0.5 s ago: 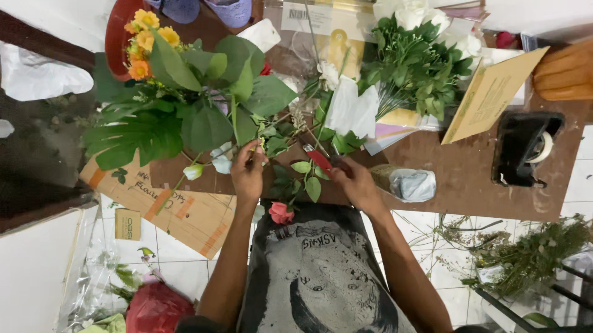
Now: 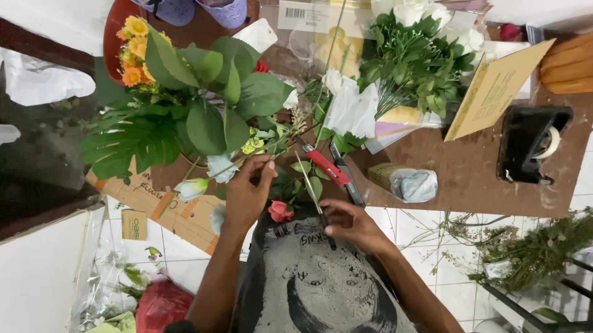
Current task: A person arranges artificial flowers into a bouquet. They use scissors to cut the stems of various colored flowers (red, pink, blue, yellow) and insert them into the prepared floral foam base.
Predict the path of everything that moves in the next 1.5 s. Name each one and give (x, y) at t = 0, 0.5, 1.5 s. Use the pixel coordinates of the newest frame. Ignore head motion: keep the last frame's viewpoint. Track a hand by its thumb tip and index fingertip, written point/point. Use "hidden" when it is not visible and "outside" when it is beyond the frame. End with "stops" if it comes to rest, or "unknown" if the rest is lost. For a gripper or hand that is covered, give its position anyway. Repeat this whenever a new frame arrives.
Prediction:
pale blue artificial flower stem: (223, 171) (239, 172) (244, 148)
left hand: (272, 163)/(272, 158) (282, 179)/(283, 169) (288, 176)/(278, 156)

